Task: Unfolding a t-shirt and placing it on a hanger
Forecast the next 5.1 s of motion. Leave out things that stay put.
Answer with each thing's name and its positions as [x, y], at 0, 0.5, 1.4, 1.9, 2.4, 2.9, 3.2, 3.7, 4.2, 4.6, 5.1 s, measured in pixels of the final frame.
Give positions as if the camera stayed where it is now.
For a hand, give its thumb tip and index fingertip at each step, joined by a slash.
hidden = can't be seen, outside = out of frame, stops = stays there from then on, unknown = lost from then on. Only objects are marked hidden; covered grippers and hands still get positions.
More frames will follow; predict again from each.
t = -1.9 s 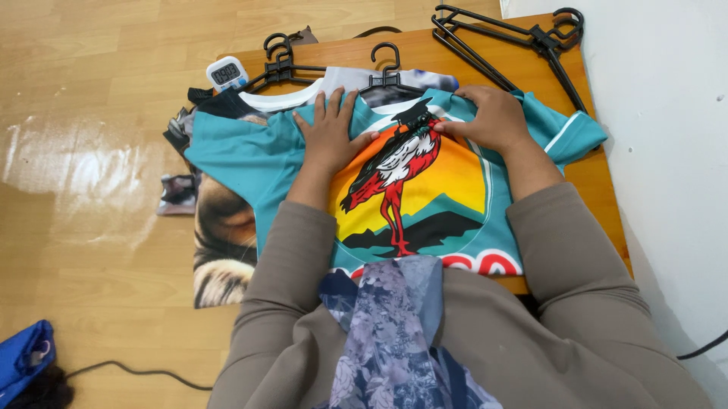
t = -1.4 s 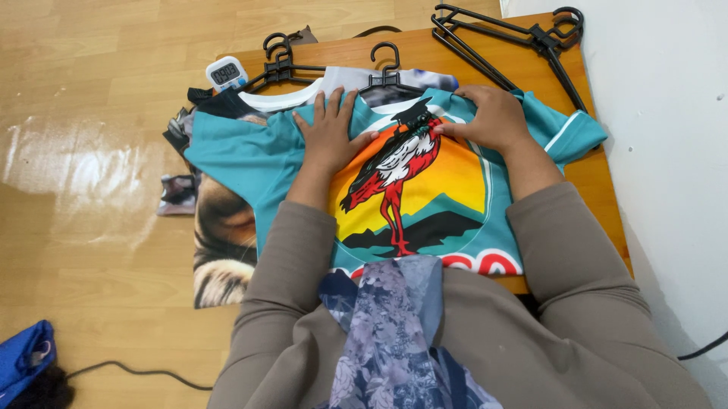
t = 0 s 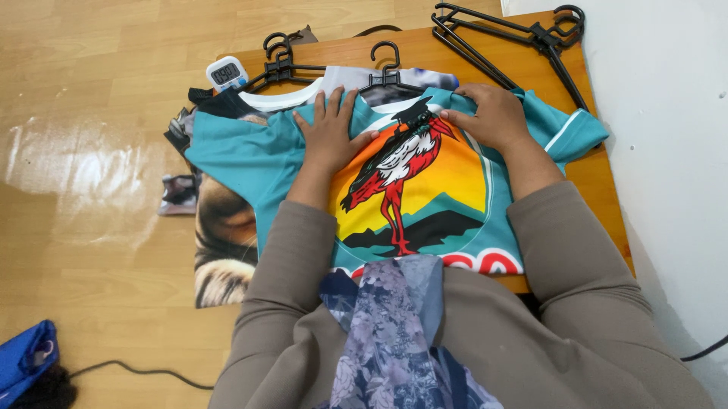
right hand: [446, 110]/[455, 96] [448, 106]/[455, 97] [443, 114]/[454, 99] [443, 115]/[454, 97] [447, 108]/[453, 97] [441, 118]/[454, 101] [439, 122]/[455, 101] [440, 126]/[455, 102] [443, 117]/[455, 100] [436, 122]/[456, 95] [437, 121]/[456, 96]

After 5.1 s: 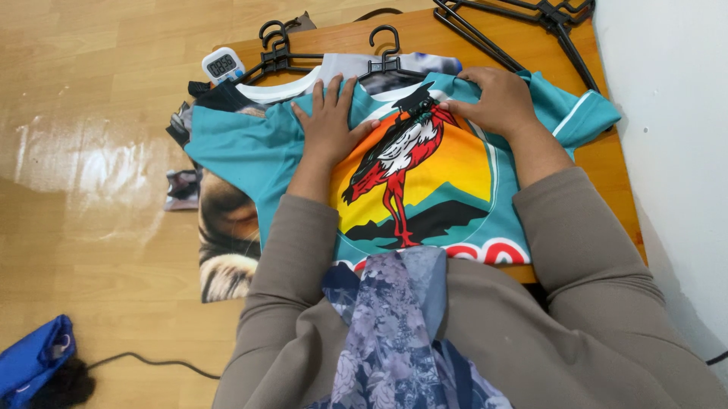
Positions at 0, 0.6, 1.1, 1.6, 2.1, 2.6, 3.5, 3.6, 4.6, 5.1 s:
black plastic hanger: [384, 66] [384, 66] [384, 66] [384, 66] [384, 66] [382, 66] [384, 30] [385, 31] [388, 36] [375, 23]
right hand: [438, 103]/[458, 75] [440, 102]/[460, 75] [439, 102]/[459, 76] [439, 102]/[460, 76] [439, 103]/[459, 75] [455, 86]/[462, 85] [476, 60]/[475, 56] [475, 61]/[476, 57] [485, 55]/[489, 53] [405, 138]/[391, 87]

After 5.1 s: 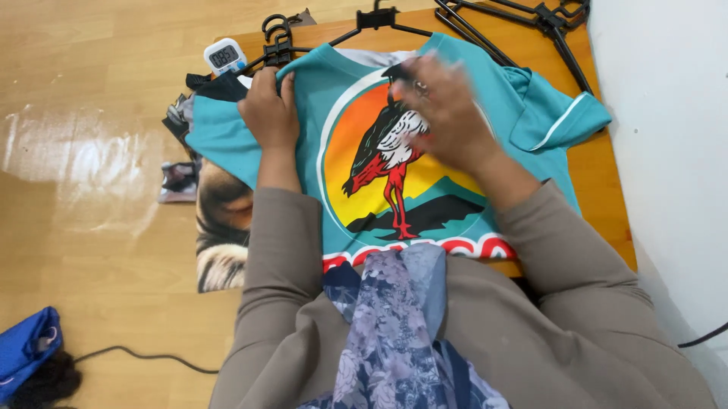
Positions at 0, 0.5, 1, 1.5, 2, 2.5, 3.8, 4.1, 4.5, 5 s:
teal t-shirt with stork print: [398, 156] [397, 153] [401, 153] [391, 175] [396, 185] [396, 185] [357, 230] [342, 215] [345, 166] [330, 140]
black plastic hanger: [377, 19] [367, 21] [377, 23] [369, 60] [369, 98] [369, 94] [341, 166] [297, 98] [295, 55] [293, 49]
left hand: [289, 73]/[282, 77] [284, 73]/[279, 90] [286, 73]/[283, 83] [269, 121]/[258, 119] [303, 155]/[286, 147] [299, 140]/[286, 138] [134, 253]/[124, 242] [164, 188]/[152, 190] [220, 102]/[217, 101] [228, 80]/[222, 79]
right hand: [403, 136]/[392, 84] [420, 118]/[423, 73] [475, 61]/[485, 31] [479, 76]/[478, 67] [449, 122]/[450, 113] [442, 121]/[451, 115] [495, 155]/[475, 124] [447, 140]/[443, 118] [382, 78]/[386, 72] [364, 52]/[373, 49]

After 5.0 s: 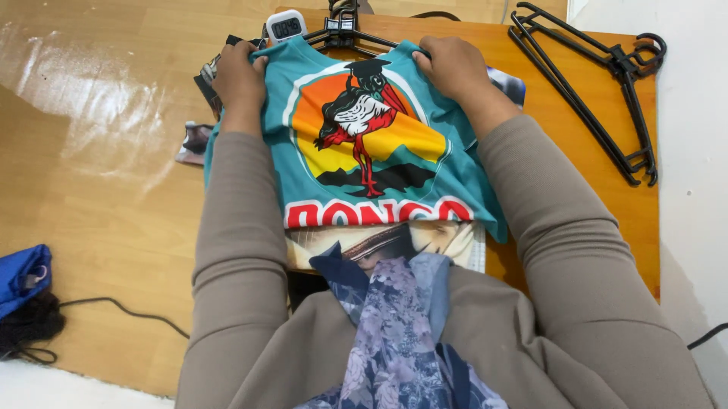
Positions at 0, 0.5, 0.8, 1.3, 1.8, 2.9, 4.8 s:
teal t-shirt with stork print: [358, 136] [361, 136] [364, 147] [362, 156] [365, 159] [372, 159] [372, 136]
black plastic hanger: [340, 38] [348, 36] [347, 57] stops
left hand: [263, 54]/[257, 52] [301, 71]/[286, 56] [362, 242]/[363, 194] [358, 236]/[361, 229] [346, 244]/[348, 239] [227, 223]/[226, 232] [232, 172]/[225, 163]
right hand: [412, 52]/[422, 50] [418, 47]/[433, 55] [474, 61]/[483, 65] [499, 150]/[507, 142] [597, 82]/[620, 59] [506, 231]/[497, 222] [525, 146]/[526, 147]

